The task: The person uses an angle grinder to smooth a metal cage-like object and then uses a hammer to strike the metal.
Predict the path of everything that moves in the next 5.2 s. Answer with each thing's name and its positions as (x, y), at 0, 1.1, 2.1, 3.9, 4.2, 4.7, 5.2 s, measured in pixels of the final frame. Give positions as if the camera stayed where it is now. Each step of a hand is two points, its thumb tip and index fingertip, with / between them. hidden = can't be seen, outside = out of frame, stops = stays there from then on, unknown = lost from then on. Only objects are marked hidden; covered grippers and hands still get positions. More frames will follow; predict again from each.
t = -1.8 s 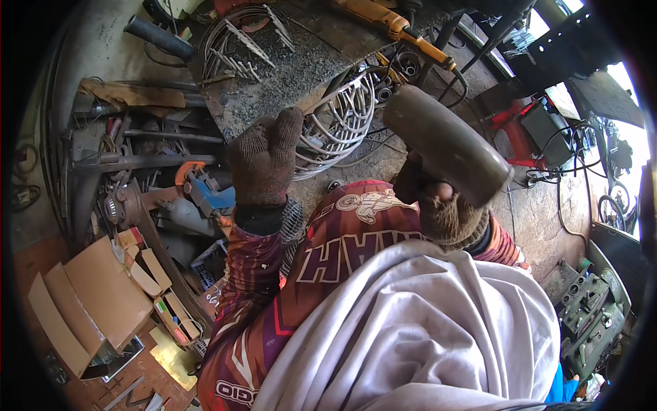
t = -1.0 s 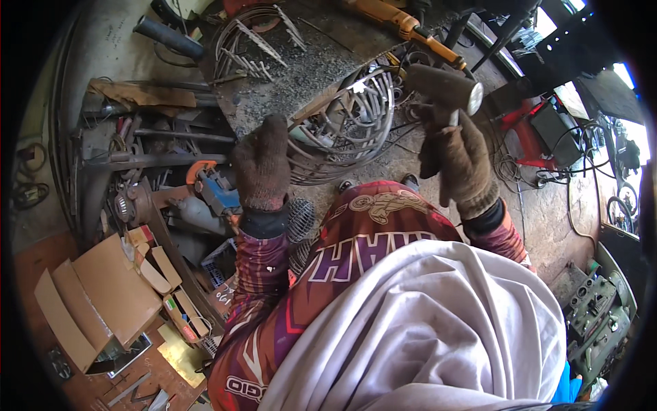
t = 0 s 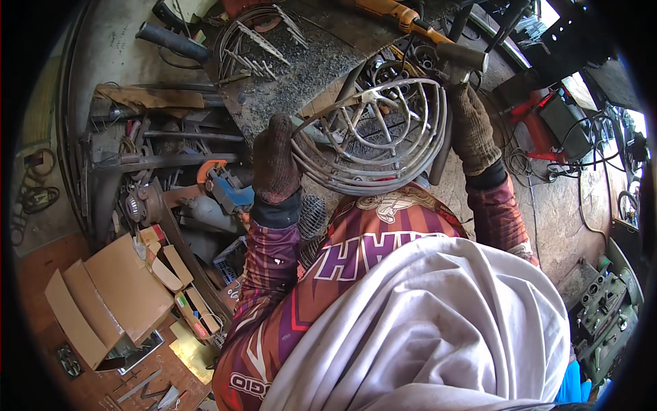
steel hammer: (460, 68) (447, 61) (552, 121) (511, 119) (447, 89) (467, 89) (470, 79)
curved metal wire cage: (370, 136) (382, 146) (343, 111) (350, 118) (341, 120) (349, 128) (365, 142)
left hand: (278, 124)/(297, 139) (324, 152)/(315, 141) (291, 126)/(286, 137) (284, 135)/(278, 141) (283, 133)/(284, 140) (273, 140)/(270, 143) (298, 149)/(295, 150)
right hand: (455, 83)/(437, 80) (437, 82)/(429, 75) (526, 164)/(492, 108) (484, 147)/(452, 109) (456, 128)/(419, 113) (457, 114)/(445, 115) (449, 116)/(441, 100)

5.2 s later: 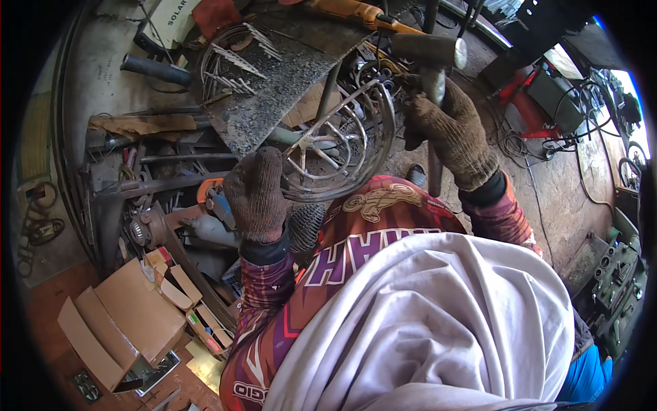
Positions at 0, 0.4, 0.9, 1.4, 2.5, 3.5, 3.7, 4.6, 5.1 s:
steel hammer: (431, 62) (393, 55) (403, 105) (420, 106) (428, 94) (365, 95) (380, 80) (434, 130) (380, 105)
curved metal wire cage: (339, 142) (344, 161) (338, 158) (331, 146) (332, 154) (346, 163) (349, 156) (344, 105) (290, 86)
left hand: (275, 156)/(274, 157) (303, 166)/(292, 165) (294, 152)/(289, 158) (282, 148)/(282, 154) (263, 167)/(267, 168) (311, 142)/(314, 135) (312, 142)/(308, 123) (313, 147)/(309, 133) (263, 131)/(264, 128)
right hand: (413, 102)/(407, 88) (376, 121)/(377, 92) (378, 145)/(368, 90) (391, 141)/(387, 80) (412, 132)/(407, 101) (362, 134)/(360, 100) (376, 116)/(365, 93) (402, 112)/(392, 77) (375, 139)/(365, 103)

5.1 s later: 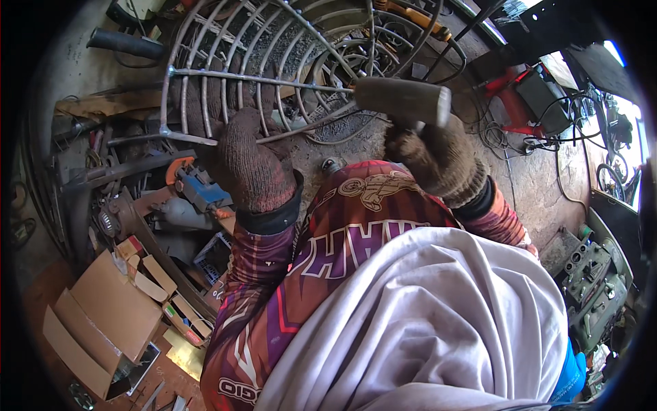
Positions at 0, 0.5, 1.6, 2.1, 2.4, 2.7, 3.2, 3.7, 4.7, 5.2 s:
steel hammer: (403, 105) (371, 100) (414, 128) (454, 85) (455, 45) (449, 42) (455, 55) (446, 98) (442, 209) (455, 232)
curved metal wire cage: (293, 67) (279, 79) (336, 84) (376, 117) (393, 135) (394, 135) (393, 130) (362, 143) (305, 161) (299, 160)
left hand: (252, 118)/(252, 113) (252, 122)/(238, 117) (286, 101)/(298, 94) (294, 99)/(335, 111) (353, 137)/(326, 104) (353, 126)/(334, 107) (372, 119)/(350, 125) (333, 130)/(318, 132) (283, 161)/(278, 162) (276, 167)/(267, 170)
right hand: (395, 144)/(383, 97) (352, 148)/(354, 104) (406, 135)/(396, 102) (425, 112)/(427, 81) (443, 62)/(425, 51) (448, 56)/(422, 49) (445, 72)/(440, 55) (442, 157)/(439, 104) (376, 226)/(372, 195) (374, 242)/(369, 199)

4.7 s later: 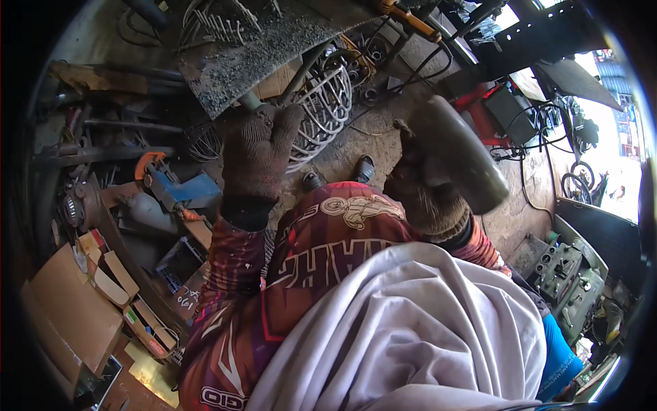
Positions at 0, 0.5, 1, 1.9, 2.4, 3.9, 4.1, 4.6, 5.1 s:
steel hammer: (455, 156) (484, 150) (487, 156) (403, 105) (386, 90) (435, 75) (434, 73) (432, 71) (450, 52)
curved metal wire cage: (316, 118) (311, 116) (321, 107) (313, 99) (317, 97) (334, 104) (349, 106) (361, 101) (361, 113)
left hand: (297, 113)/(286, 119) (286, 120)/(272, 126) (291, 111)/(279, 120) (286, 93)/(280, 106) (290, 100)/(282, 106) (276, 120)/(275, 124) (280, 119)/(278, 124) (259, 116)/(274, 100) (305, 128)/(294, 108)
right hand: (388, 181)/(390, 144) (403, 176)/(402, 129) (383, 170)/(377, 130) (371, 141)/(373, 100) (369, 131)/(369, 92) (417, 103)/(410, 98) (426, 88)/(413, 87) (427, 85)/(407, 77) (427, 70)/(416, 66)

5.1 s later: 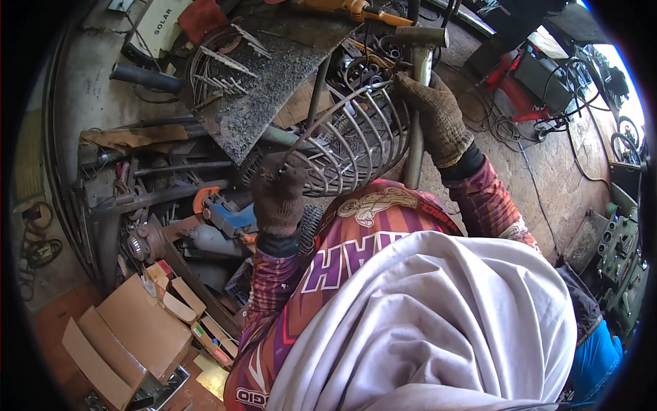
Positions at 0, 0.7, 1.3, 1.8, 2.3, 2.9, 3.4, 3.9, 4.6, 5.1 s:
steel hammer: (422, 47) (358, 128) (448, 99) (491, 120) (470, 130) (347, 134) (366, 118) (367, 118) (341, 115) (326, 100)
curved metal wire cage: (349, 142) (338, 122) (331, 128) (332, 124) (334, 128) (323, 130) (322, 133) (320, 133) (321, 125) (310, 130)
left hand: (303, 169)/(292, 152) (281, 135)/(287, 148) (271, 137)/(279, 150) (263, 133)/(281, 148) (273, 134)/(283, 144) (267, 133)/(279, 145) (262, 129)/(277, 141) (265, 128)/(278, 144) (265, 122)/(275, 135) (262, 118)/(275, 139)
right hand: (402, 77)/(396, 74) (367, 166)/(363, 134) (425, 170)/(400, 111) (437, 170)/(417, 121) (393, 181)/(381, 119) (353, 174)/(358, 148) (370, 162)/(365, 144) (363, 160)/(359, 129) (344, 156)/(351, 130) (345, 146)/(350, 124)

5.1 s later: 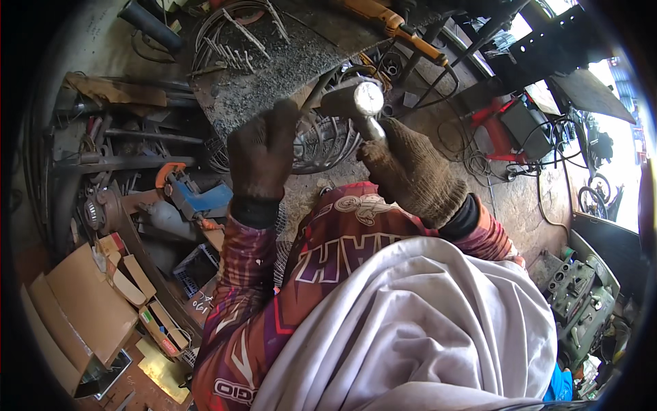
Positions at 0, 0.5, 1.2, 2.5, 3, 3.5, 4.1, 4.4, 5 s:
steel hammer: (358, 107) (365, 108) (446, 110) (447, 110) (543, 142) (533, 154) (453, 117) (423, 124) (451, 119)
curved metal wire cage: (331, 132) (334, 132) (347, 134) (348, 133) (357, 126) (359, 122) (347, 121) stops
left hand: (287, 106)/(288, 131) (289, 106)/(290, 132) (274, 106)/(288, 138) (277, 122)/(289, 140) (277, 115)/(289, 131) (278, 108)/(287, 126) (280, 105)/(288, 129) (284, 106)/(289, 132) (275, 105)/(284, 128)
right hand: (369, 158)/(372, 136) (371, 152)/(374, 140) (445, 142)/(422, 133) (457, 160)/(406, 128) (501, 165)/(454, 130) (493, 199)/(478, 134) (434, 156)/(421, 122) (420, 166)/(409, 129) (437, 165)/(419, 137)

